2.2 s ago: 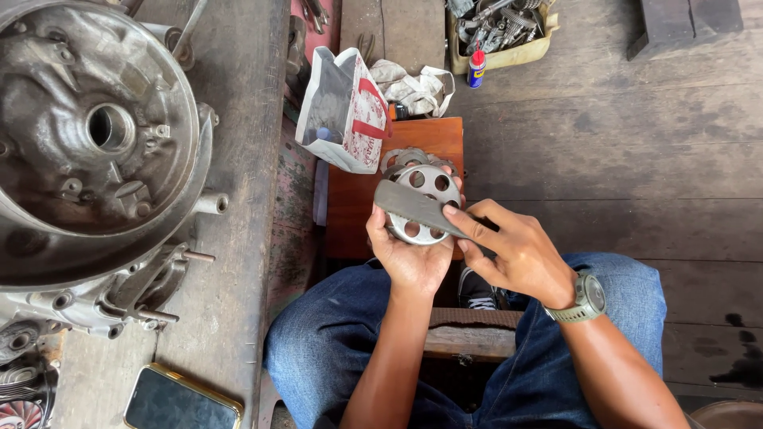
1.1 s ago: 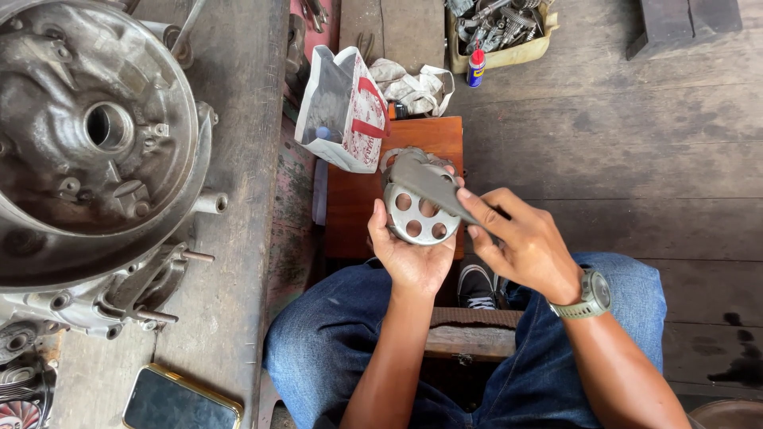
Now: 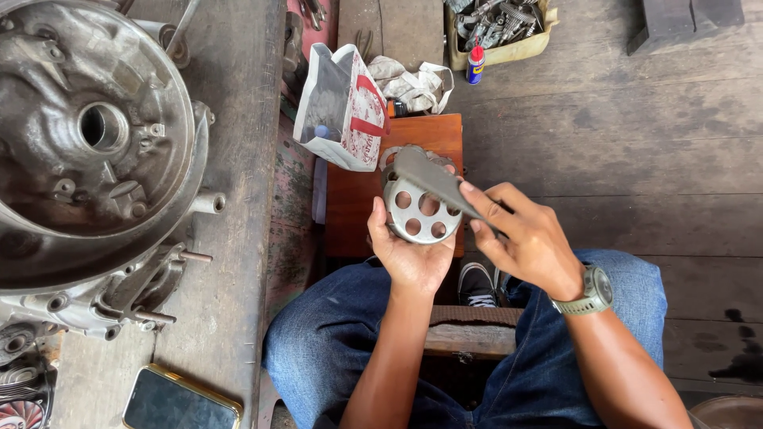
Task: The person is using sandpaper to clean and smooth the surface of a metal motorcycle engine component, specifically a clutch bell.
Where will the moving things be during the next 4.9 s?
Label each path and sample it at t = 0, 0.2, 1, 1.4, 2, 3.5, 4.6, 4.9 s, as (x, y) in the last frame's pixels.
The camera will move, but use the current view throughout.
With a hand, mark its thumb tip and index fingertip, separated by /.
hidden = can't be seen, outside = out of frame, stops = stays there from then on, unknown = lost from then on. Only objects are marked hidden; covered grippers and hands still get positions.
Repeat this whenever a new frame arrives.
flat gray sanding stick: (444, 186) (431, 197) (445, 185) (447, 184) (426, 202) (439, 191) (428, 202) (441, 189)
right hand: (480, 221)/(460, 188) (470, 230)/(450, 199) (482, 220)/(462, 187) (480, 221)/(462, 188) (465, 234)/(443, 202) (477, 225)/(456, 192) (467, 233)/(446, 203) (479, 223)/(459, 190)

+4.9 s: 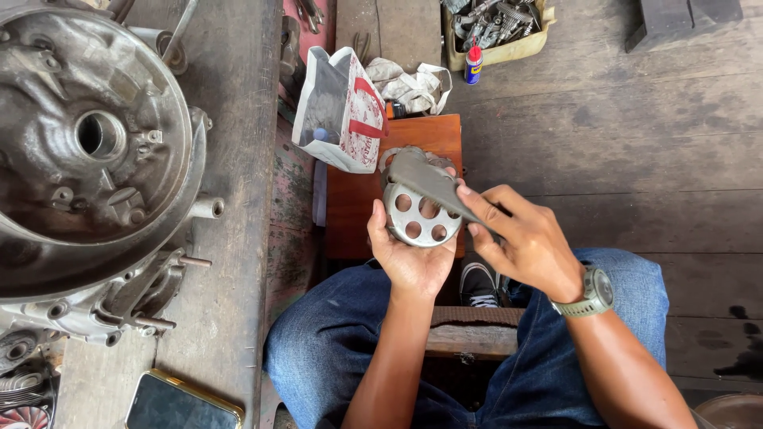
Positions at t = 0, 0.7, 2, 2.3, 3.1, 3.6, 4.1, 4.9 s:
flat gray sanding stick: (439, 189) (444, 185) (438, 192) (424, 208) (425, 207) (436, 196) (440, 190) (434, 197)
right hand: (477, 224)/(457, 190) (479, 220)/(461, 187) (477, 225)/(456, 193) (465, 237)/(441, 207) (466, 236)/(442, 206) (477, 226)/(456, 195) (480, 223)/(459, 189) (476, 228)/(454, 196)

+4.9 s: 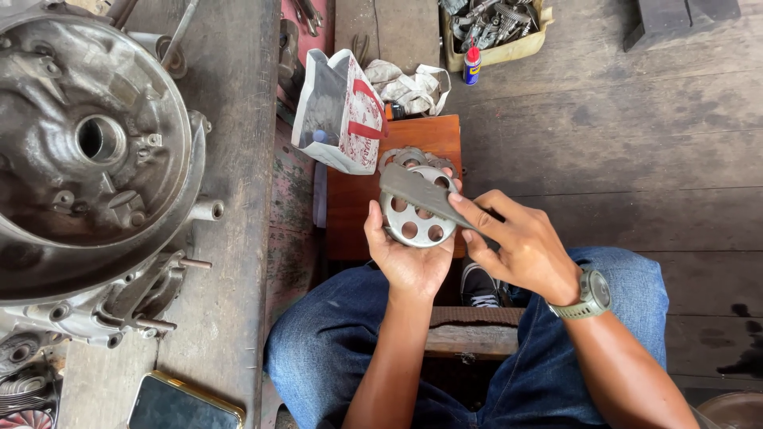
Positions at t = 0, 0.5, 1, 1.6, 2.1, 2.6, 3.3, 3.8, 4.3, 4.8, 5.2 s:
flat gray sanding stick: (430, 198) (419, 211) (420, 210) (431, 199) (421, 212) (422, 212) (424, 208) (420, 213) (431, 201) stops
right hand: (472, 228)/(450, 197) (463, 240)/(436, 211) (461, 240)/(437, 211) (471, 228)/(449, 198) (462, 241)/(438, 211) (462, 239)/(437, 212) (466, 237)/(442, 207) (463, 241)/(437, 212) (472, 230)/(449, 202) stops

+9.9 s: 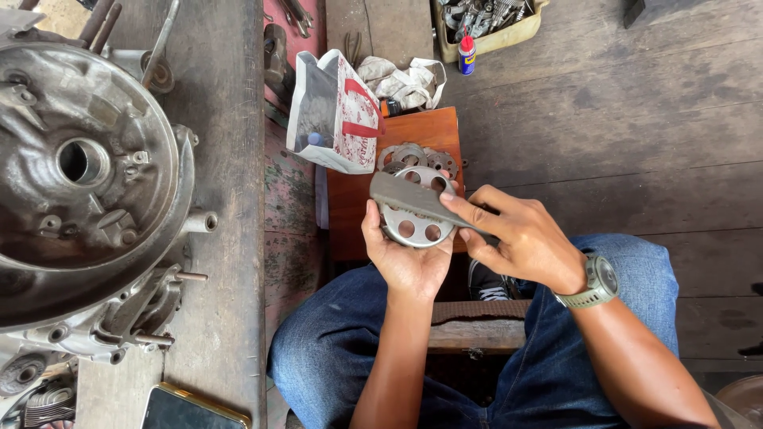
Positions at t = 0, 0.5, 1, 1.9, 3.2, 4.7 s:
right hand: (471, 227)/(443, 198) (461, 237)/(432, 209) (464, 233)/(435, 206) (472, 225)/(446, 196) stops

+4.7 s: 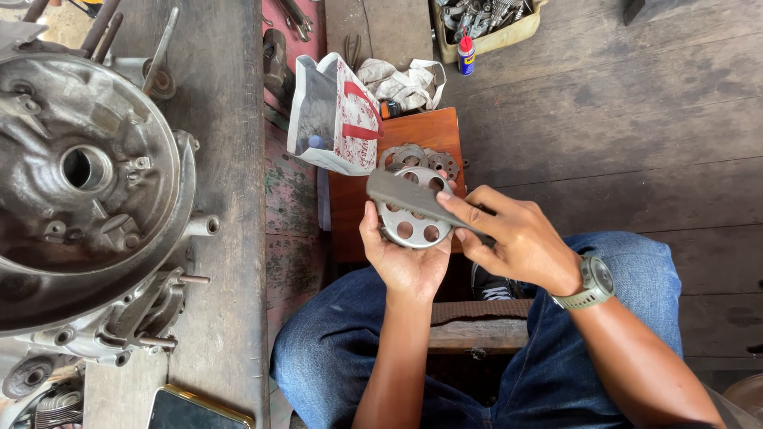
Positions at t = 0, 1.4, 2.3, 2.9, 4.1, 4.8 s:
left hand: (368, 182)/(396, 179) (368, 182)/(398, 182) (369, 180)/(396, 180) (370, 182)/(395, 186) (369, 198)/(401, 175) (377, 194)/(397, 180)

